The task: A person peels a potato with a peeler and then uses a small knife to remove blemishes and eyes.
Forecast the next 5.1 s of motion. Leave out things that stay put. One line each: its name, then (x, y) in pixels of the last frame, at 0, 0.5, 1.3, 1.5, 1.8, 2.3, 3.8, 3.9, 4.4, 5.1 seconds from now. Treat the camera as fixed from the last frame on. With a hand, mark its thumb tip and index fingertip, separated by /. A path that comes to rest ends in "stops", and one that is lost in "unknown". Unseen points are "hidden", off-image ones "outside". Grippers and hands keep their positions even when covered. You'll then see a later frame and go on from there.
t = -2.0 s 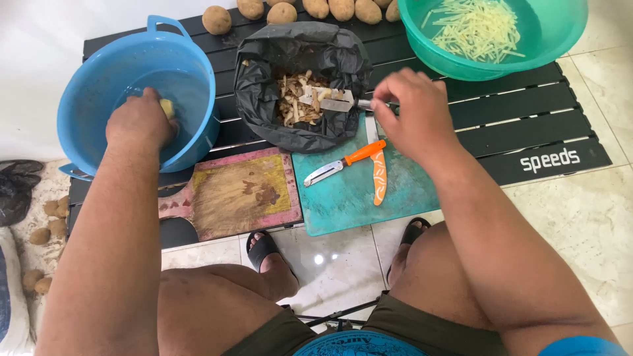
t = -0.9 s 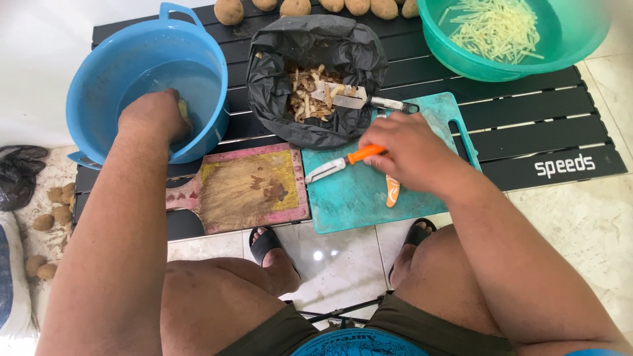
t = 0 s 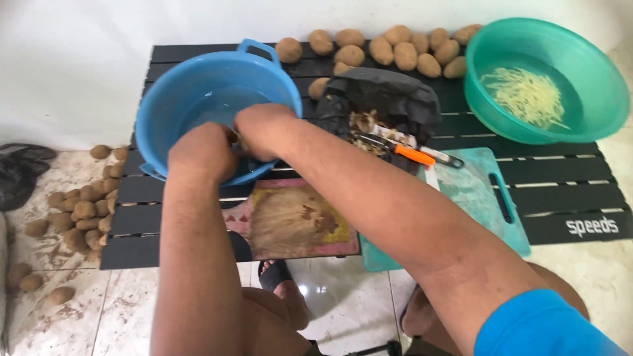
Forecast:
peeled potato: (237, 140) (221, 133) (212, 117) (234, 131) (234, 131) (266, 119) (293, 105) (361, 118) (408, 172) (377, 176)
small knife with orange patterned handle: (432, 179) (432, 179) (432, 179) (432, 179) (432, 179) (432, 179) (469, 168) (469, 170) (451, 192) (435, 205)
left hand: (235, 154)/(237, 145) (246, 152)/(228, 137) (238, 131)/(220, 116) (215, 119)/(212, 114) (244, 137)/(232, 107) (252, 126)/(253, 108) (243, 97)/(238, 82) (281, 119)/(282, 95) (383, 204)/(376, 170) (386, 202)/(374, 168)
right hand: (252, 145)/(254, 147) (247, 152)/(229, 124) (245, 129)/(224, 102) (241, 109)/(223, 98) (250, 108)/(255, 115) (388, 71)/(400, 90) (475, 182)/(476, 173) (471, 176)/(463, 174) (458, 201)/(442, 198) (450, 222)/(427, 198)

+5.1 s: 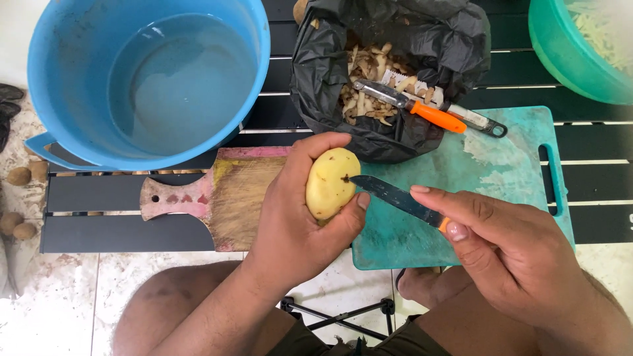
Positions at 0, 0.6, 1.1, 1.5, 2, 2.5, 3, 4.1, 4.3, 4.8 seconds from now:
peeled potato: (331, 182) (333, 187) (335, 189) (336, 196) (332, 201) (317, 193) (313, 187) (341, 179) (348, 177) (378, 209)
small knife with orange patterned handle: (435, 219) (438, 225) (435, 227) (438, 229) (432, 230) (404, 231) (391, 240) (398, 249) (397, 248) (460, 210)
left hand: (362, 198)/(346, 142) (362, 201)/(344, 146) (353, 201)/(343, 145) (354, 211)/(351, 154) (353, 215)/(351, 158) (345, 203)/(326, 143) (349, 186)/(313, 137) (309, 168)/(322, 135) (326, 174)/(315, 140) (370, 228)/(375, 164)
right hand: (453, 228)/(424, 187) (457, 237)/(427, 193) (458, 242)/(425, 197) (456, 240)/(424, 198) (445, 237)/(415, 203) (419, 241)/(392, 201) (409, 248)/(377, 209) (407, 248)/(369, 213) (409, 247)/(370, 221) (430, 224)/(435, 218)

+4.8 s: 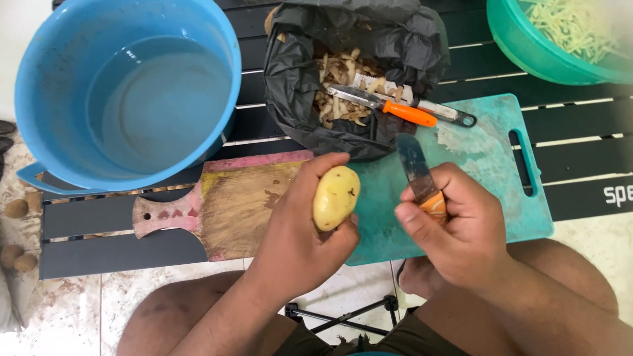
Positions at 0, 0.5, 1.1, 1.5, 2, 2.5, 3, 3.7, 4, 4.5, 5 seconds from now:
peeled potato: (335, 197) (360, 212) (358, 207) (342, 190) (300, 181) (282, 169) (275, 173) (275, 177) (271, 173) stops
small knife with orange patterned handle: (428, 195) (414, 205) (414, 179) (417, 32) (399, 146) (373, 203) (368, 204) (368, 208) (361, 212) (363, 230) (362, 235)
left hand: (346, 219)/(344, 160) (372, 235)/(368, 180) (367, 231)/(363, 170) (357, 213)/(353, 162) (305, 178)/(321, 162) (295, 179)/(290, 143) (289, 185)/(281, 141) (291, 189)/(274, 140) (287, 189)/(264, 135) (299, 182)/(249, 141) (299, 180)/(249, 155)
right hand: (402, 210)/(407, 204) (383, 216)/(390, 204) (385, 183)/(396, 188) (393, 41)/(395, 5) (407, 157)/(385, 110) (383, 210)/(352, 167) (378, 211)/(347, 170) (376, 215)/(344, 176) (370, 218)/(340, 176) (368, 221)/(336, 180) (364, 225)/(328, 183)

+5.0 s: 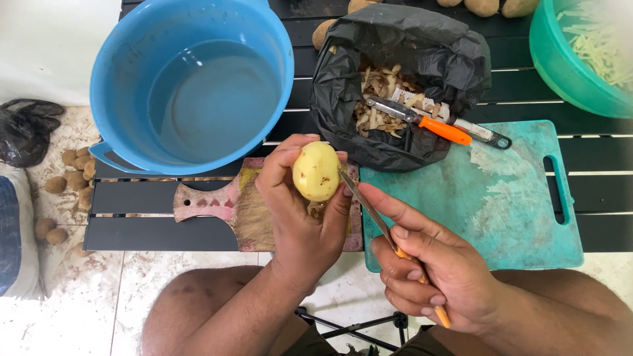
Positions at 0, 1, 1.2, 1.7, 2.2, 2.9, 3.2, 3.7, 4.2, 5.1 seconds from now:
peeled potato: (316, 171) (382, 196) (381, 197) (379, 197) (368, 188) (330, 166) (325, 174) (308, 175) stops
small knife with orange patterned handle: (393, 242) (433, 196) (433, 195) (411, 196) (459, 114) (412, 162) (395, 214) (385, 228) stops
left hand: (341, 182)/(302, 155) (390, 211)/(374, 155) (391, 211)/(373, 155) (392, 213)/(366, 159) (368, 195)/(361, 152) (329, 169)/(325, 152) (321, 162)/(326, 160) (294, 158)/(311, 152) stops
right hand: (396, 233)/(363, 189) (398, 209)/(427, 203) (401, 204)/(422, 198) (400, 194)/(410, 194) (431, 116)/(429, 112) (419, 172)/(410, 120) (403, 227)/(385, 174) (392, 237)/(369, 191) (388, 237)/(364, 191) (393, 236)/(373, 192)

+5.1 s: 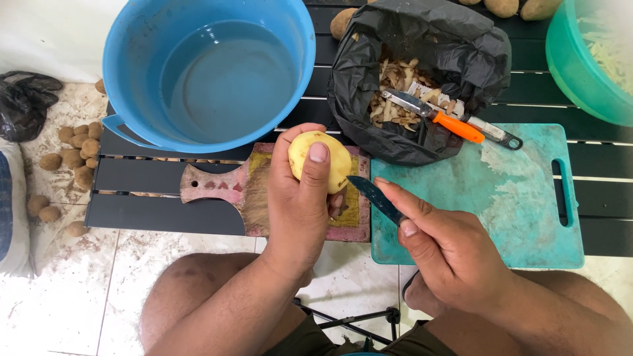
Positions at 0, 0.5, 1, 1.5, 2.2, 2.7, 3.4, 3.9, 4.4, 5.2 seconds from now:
peeled potato: (320, 161) (320, 161) (326, 162) (321, 160) (318, 159) (318, 159) (320, 159) (327, 153) (326, 160) (333, 164)
small knife with orange patterned handle: (399, 219) (398, 219) (385, 227) (395, 219) (391, 218) (389, 218) (385, 221) (412, 201) (394, 218) (393, 216)
left hand: (317, 144)/(323, 137) (316, 144)/(325, 137) (321, 146)/(329, 139) (317, 144)/(324, 136) (317, 143)/(319, 137) (316, 142)/(319, 138) (313, 147)/(318, 138) (347, 169)/(327, 140) (306, 137)/(335, 155) (312, 140)/(344, 159)
right hand: (405, 227)/(387, 182) (405, 228)/(385, 183) (393, 236)/(371, 194) (402, 228)/(385, 185) (398, 227)/(380, 185) (394, 227)/(375, 183) (391, 230)/(373, 184) (414, 212)/(401, 168) (398, 226)/(382, 220) (396, 224)/(387, 228)

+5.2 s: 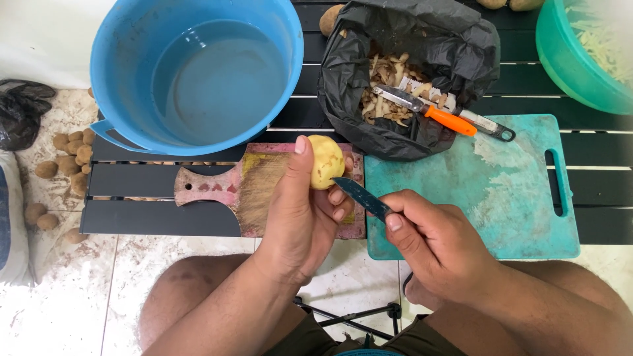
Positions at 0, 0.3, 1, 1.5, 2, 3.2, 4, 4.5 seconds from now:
peeled potato: (323, 162) (326, 163) (327, 161) (319, 151) (367, 175) (348, 163) (335, 165) (337, 165)
small knife with orange patterned handle: (386, 213) (387, 209) (381, 213) (394, 206) (431, 145) (426, 167) (413, 192) (412, 193)
left hand: (300, 140)/(334, 158) (305, 140)/(335, 158) (301, 141)/(344, 168) (295, 144)/(324, 136) (386, 193)/(372, 106) (378, 180)/(358, 134) (364, 175)/(343, 132) (364, 176)/(347, 134)
right hand: (389, 221)/(380, 225) (391, 217)/(381, 217) (387, 215)/(370, 228) (400, 205)/(378, 215) (427, 151)/(415, 114) (428, 173)/(419, 185) (419, 195)/(421, 213) (416, 197)/(422, 216)

